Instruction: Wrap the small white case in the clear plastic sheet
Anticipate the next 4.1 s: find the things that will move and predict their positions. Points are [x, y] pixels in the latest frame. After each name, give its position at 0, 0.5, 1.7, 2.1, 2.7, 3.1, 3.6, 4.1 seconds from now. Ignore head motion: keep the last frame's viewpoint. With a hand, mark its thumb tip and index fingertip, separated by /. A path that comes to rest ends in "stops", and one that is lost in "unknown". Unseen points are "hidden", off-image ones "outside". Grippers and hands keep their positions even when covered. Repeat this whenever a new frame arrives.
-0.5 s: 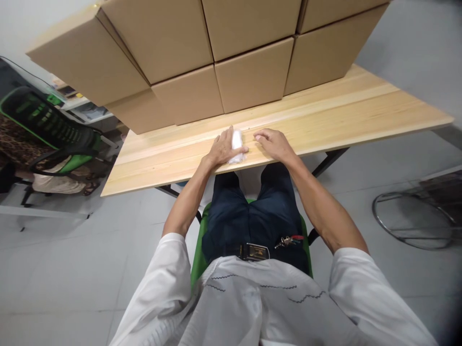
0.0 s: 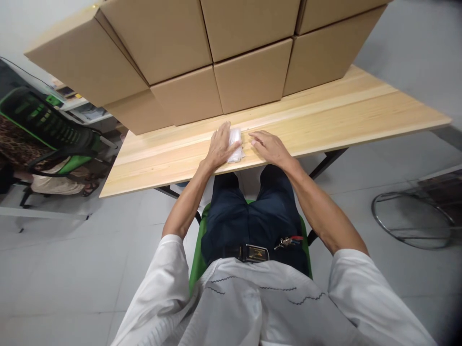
clear plastic sheet: [235, 144] [239, 145] [245, 135] [243, 135] [244, 136] [241, 137] [240, 137] [238, 139]
small white case: [235, 140] [240, 144] [246, 135] [244, 134] [244, 135] [241, 136] stops
left hand: [243, 141]/[233, 123] [252, 152]/[245, 130] [245, 140]/[242, 132] [242, 137]/[243, 134] [239, 141]/[239, 130] [237, 145]/[235, 132] [237, 145]/[230, 135] [234, 117]/[234, 100]
right hand: [252, 142]/[244, 135] [252, 143]/[244, 142] [249, 141]/[244, 127] [245, 136]/[242, 136] [245, 136]/[240, 134] [249, 136]/[240, 132] [255, 127]/[246, 123] [259, 119]/[254, 121]

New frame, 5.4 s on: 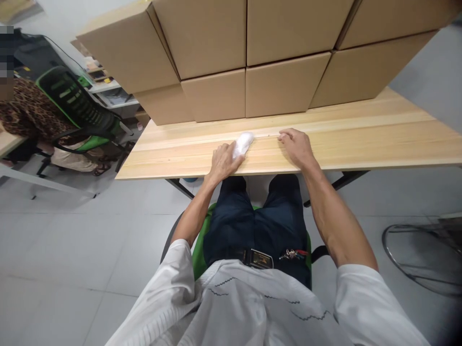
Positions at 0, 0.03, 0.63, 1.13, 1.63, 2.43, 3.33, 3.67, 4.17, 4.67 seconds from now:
clear plastic sheet: [243, 144] [244, 144] [249, 148] [252, 147] [251, 147] [252, 148] [253, 148] [253, 146] [253, 138] [253, 138]
small white case: [243, 142] [244, 142] [248, 146] [251, 145] [250, 146] [252, 147] [253, 146] [253, 144] [253, 138] [253, 138]
left hand: [240, 156]/[236, 144] [242, 157]/[237, 144] [234, 142]/[234, 138] [255, 155]/[253, 143] [213, 120]/[212, 148] [250, 148]/[242, 155] [229, 126]/[225, 148] [235, 128]/[231, 150] [226, 125]/[225, 149] [214, 127]/[222, 153]
right hand: [280, 136]/[274, 136] [280, 136]/[274, 136] [280, 136]/[274, 138] [280, 136]/[274, 138] [279, 135]/[271, 137] [259, 155]/[253, 156] [251, 167]/[245, 157] [253, 165]/[246, 162] [268, 136]/[264, 141] unknown

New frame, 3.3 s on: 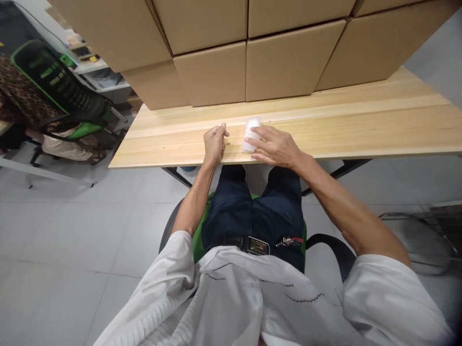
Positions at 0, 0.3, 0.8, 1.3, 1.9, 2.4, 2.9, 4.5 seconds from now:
clear plastic sheet: [252, 135] [253, 133] [252, 124] [252, 124] [252, 124] [252, 124] [252, 124] [256, 123]
small white case: [253, 133] [252, 130] [252, 124] [252, 124] [252, 124] [252, 124] [252, 124] [256, 124]
left hand: [226, 110]/[223, 135] [233, 112]/[229, 137] [223, 109]/[223, 135] [211, 111]/[219, 140] [205, 113]/[217, 141] [213, 112]/[218, 141] [209, 106]/[216, 138] [227, 108]/[222, 139]
right hand: [250, 155]/[244, 144] [252, 153]/[245, 150] [269, 121]/[264, 127] unknown

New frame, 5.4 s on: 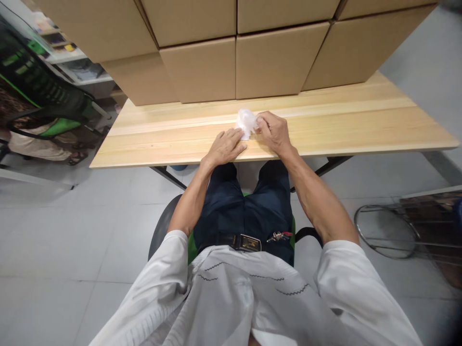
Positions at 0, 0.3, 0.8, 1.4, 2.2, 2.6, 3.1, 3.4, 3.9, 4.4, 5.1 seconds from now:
clear plastic sheet: [246, 123] [251, 119] [256, 120] [257, 114] [263, 112] [259, 119] stops
left hand: [242, 146]/[244, 135] [240, 145]/[242, 141] [247, 137]/[241, 125] [261, 123]/[254, 117] [260, 126]/[250, 122] [255, 118]/[249, 124] [250, 110]/[247, 122] [254, 115]/[250, 127] stops
right hand: [257, 116]/[253, 124] [270, 107]/[263, 116] [279, 104]/[273, 115] [280, 96]/[275, 107] unknown

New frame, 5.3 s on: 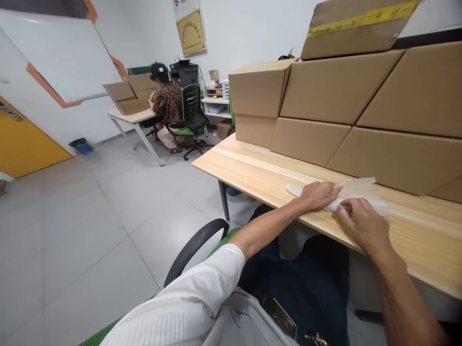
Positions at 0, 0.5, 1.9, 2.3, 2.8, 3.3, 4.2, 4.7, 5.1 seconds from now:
clear plastic sheet: [347, 193] [349, 194] [349, 184] [342, 182] [325, 189] [323, 188] [327, 194] [335, 196] [335, 197]
small white case: hidden hidden hidden hidden [334, 200] [344, 199] [364, 196] [375, 205] [374, 205]
left hand: [342, 187]/[333, 195] [347, 192]/[339, 198] [331, 174]/[334, 177] [322, 170]/[326, 175] [315, 175]/[312, 178] [318, 171]/[312, 176] [320, 169]/[308, 174] [314, 169]/[307, 173] [312, 167]/[306, 169]
right hand: [337, 205]/[339, 207] [342, 205]/[343, 207] [337, 208]/[334, 199] [338, 208]/[332, 197] [346, 198]/[341, 196] [322, 199]/[314, 195] [358, 194]/[358, 201] [382, 205]/[383, 217] [386, 206]/[389, 204]

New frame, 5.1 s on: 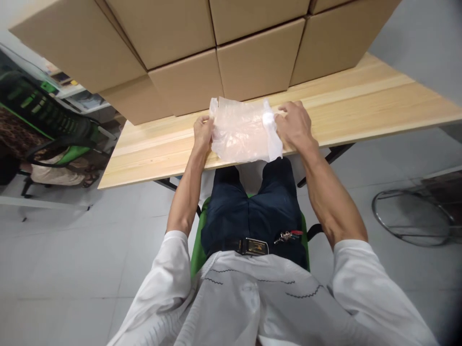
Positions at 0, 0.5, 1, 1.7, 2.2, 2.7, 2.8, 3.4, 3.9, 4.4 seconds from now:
clear plastic sheet: [244, 131] [244, 133] [251, 134] [257, 124] [257, 126] [262, 122] [262, 122] [258, 127] [260, 130] [264, 128]
small white case: [268, 119] [272, 121] [277, 122] [297, 117] [296, 117] [296, 117] [296, 117] [294, 115] [298, 102] [255, 121]
left hand: [215, 117]/[211, 121] [245, 138]/[244, 125] [244, 141]/[239, 129] [244, 138]/[238, 127] [243, 138]/[238, 126] [243, 138]/[239, 127] [243, 138]/[239, 127] [245, 138]/[242, 130] [244, 137]/[242, 129] [261, 117]/[260, 113]
right hand: [273, 116]/[274, 113] [243, 131]/[247, 130] [272, 125]/[268, 120] [292, 127]/[293, 104] [281, 133]/[278, 131] [300, 119]/[300, 118] [298, 118]/[302, 115] [284, 122]/[288, 108] [290, 106]/[284, 90] [252, 130]/[248, 108]

